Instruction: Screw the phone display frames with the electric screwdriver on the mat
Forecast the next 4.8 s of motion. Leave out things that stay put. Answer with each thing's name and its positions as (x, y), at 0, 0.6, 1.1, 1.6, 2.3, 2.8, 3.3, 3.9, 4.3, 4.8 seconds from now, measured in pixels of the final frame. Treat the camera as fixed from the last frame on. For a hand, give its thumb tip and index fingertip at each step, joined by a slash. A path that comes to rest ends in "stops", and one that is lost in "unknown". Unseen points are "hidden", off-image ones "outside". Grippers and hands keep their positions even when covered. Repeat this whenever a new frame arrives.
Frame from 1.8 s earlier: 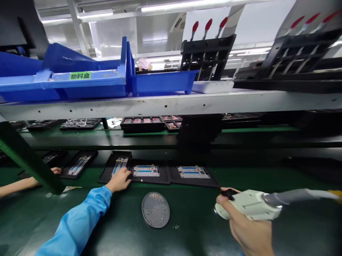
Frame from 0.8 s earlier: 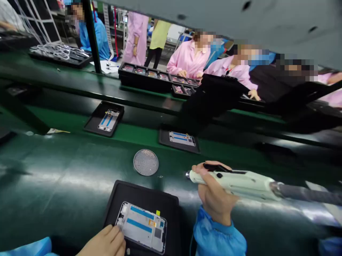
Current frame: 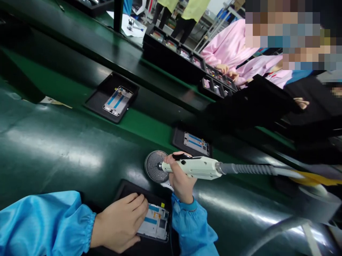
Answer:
white electric screwdriver: (192, 168) (215, 181) outside (211, 228) (205, 227) (204, 237) (226, 204) (242, 179) (246, 180) (250, 182)
phone display frame with blue strips: (148, 220) (148, 220) (148, 218) (148, 220) (147, 220) (146, 220) (148, 220) (156, 251) (156, 251) (153, 250)
left hand: (144, 240)/(149, 207) (144, 238)/(149, 207) (143, 237)/(149, 206) (143, 236)/(148, 206) (143, 237)/(148, 207) (143, 238)/(148, 208) (142, 235)/(148, 207) outside/(153, 248) (139, 254)/(155, 249) (135, 252)/(158, 249)
right hand: (170, 158)/(174, 155) (184, 166)/(191, 161) (261, 222)/(276, 216) (175, 207)/(180, 200) (170, 206)/(174, 201) (165, 207)/(169, 208) unknown

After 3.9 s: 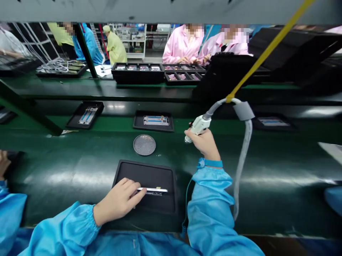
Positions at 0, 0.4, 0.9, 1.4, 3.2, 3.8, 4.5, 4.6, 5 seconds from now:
phone display frame with blue strips: (147, 190) (147, 191) (147, 193) (147, 192) (146, 191) (146, 192) (149, 192) (149, 191) (140, 209)
left hand: (137, 194)/(145, 189) (135, 193)/(147, 190) (134, 195)/(150, 191) (134, 196)/(151, 191) (140, 196)/(150, 190) (144, 194)/(150, 186) (145, 197)/(152, 194) (145, 195)/(152, 192) (130, 197)/(139, 195)
right hand: (186, 131)/(188, 130) (189, 131)/(191, 127) (190, 131)/(192, 129) (189, 131)/(191, 130) (187, 131)/(188, 128) (187, 130)/(187, 128) (187, 131)/(189, 127) (187, 131)/(189, 127) (187, 140)/(198, 134)

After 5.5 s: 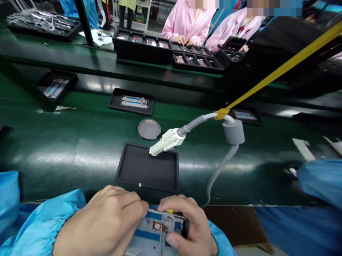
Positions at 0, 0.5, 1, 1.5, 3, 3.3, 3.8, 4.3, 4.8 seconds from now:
phone display frame with blue strips: (150, 233) (143, 230) (141, 229) (141, 230) stops
left hand: (138, 211)/(147, 211) (133, 207)/(139, 208) (128, 206)/(137, 210) (127, 208)/(133, 216) (129, 210)/(143, 208) stops
right hand: (170, 238)/(158, 207) (158, 227)/(152, 208) (159, 223)/(151, 205) (160, 224)/(147, 207) (163, 219)/(153, 209) (167, 218)/(156, 206) (167, 211)/(160, 209) (165, 218)/(154, 209) (165, 217)/(154, 209)

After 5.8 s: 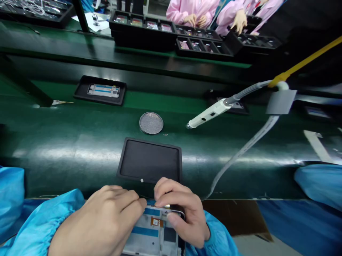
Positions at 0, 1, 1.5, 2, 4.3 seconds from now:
black plastic tray: (150, 161) (150, 161) (150, 162) (134, 176) (223, 145)
phone display frame with blue strips: (147, 231) (144, 216) (146, 160) (132, 167) (221, 147)
black plastic tray: (100, 90) (100, 90) (100, 90) (100, 90) (78, 144)
phone display frame with blue strips: (104, 90) (104, 90) (104, 90) (104, 90) (81, 143)
left hand: (132, 209)/(146, 208) (131, 206)/(139, 209) (149, 152)/(149, 154) (129, 159)/(125, 157) (80, 167)/(88, 159)
right hand: (169, 216)/(155, 208) (166, 217)/(150, 206) (180, 164)/(182, 158) (166, 175)/(163, 175) (269, 159)/(259, 160)

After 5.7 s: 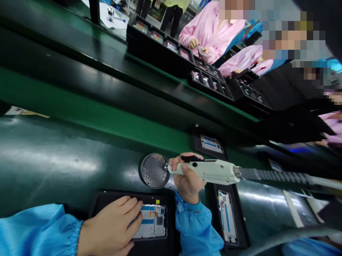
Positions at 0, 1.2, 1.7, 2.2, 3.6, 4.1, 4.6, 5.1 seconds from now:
white electric screwdriver: (206, 171) (193, 238) (182, 233) (179, 234) hidden hidden hidden hidden
phone display frame with blue strips: (143, 222) (143, 221) (141, 222) (141, 223) outside outside outside outside
left hand: (137, 244)/(143, 214) (138, 238)/(140, 220) (139, 239)/(140, 221) (138, 240)/(140, 221) outside/(153, 251) outside/(154, 255) outside outside
right hand: (182, 163)/(187, 157) (171, 225)/(171, 207) (168, 221)/(168, 204) (165, 222)/(165, 206) outside outside outside outside

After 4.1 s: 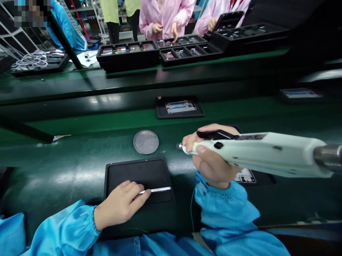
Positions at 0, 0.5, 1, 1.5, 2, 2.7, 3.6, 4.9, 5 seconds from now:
white electric screwdriver: (256, 153) (251, 150) (245, 148) (237, 147) (233, 146) (233, 146) (225, 142) (177, 224) (178, 221)
phone display frame with blue strips: (150, 191) (152, 194) (152, 194) (153, 197) (153, 196) (153, 196) (150, 214) outside outside
left hand: (138, 197)/(149, 190) (142, 202)/(155, 194) (142, 202)/(155, 195) (145, 203)/(160, 195) (144, 202)/(161, 194) (143, 203)/(163, 193) (144, 203)/(158, 200) (126, 242)/(135, 240) (126, 242)/(135, 240)
right hand: (199, 144)/(206, 130) (195, 143)/(201, 130) (194, 143)/(201, 130) (192, 141)/(198, 130) (191, 141)/(197, 130) (191, 142)/(195, 130) (188, 142)/(193, 130) (155, 249)/(139, 235) (154, 232)/(140, 226)

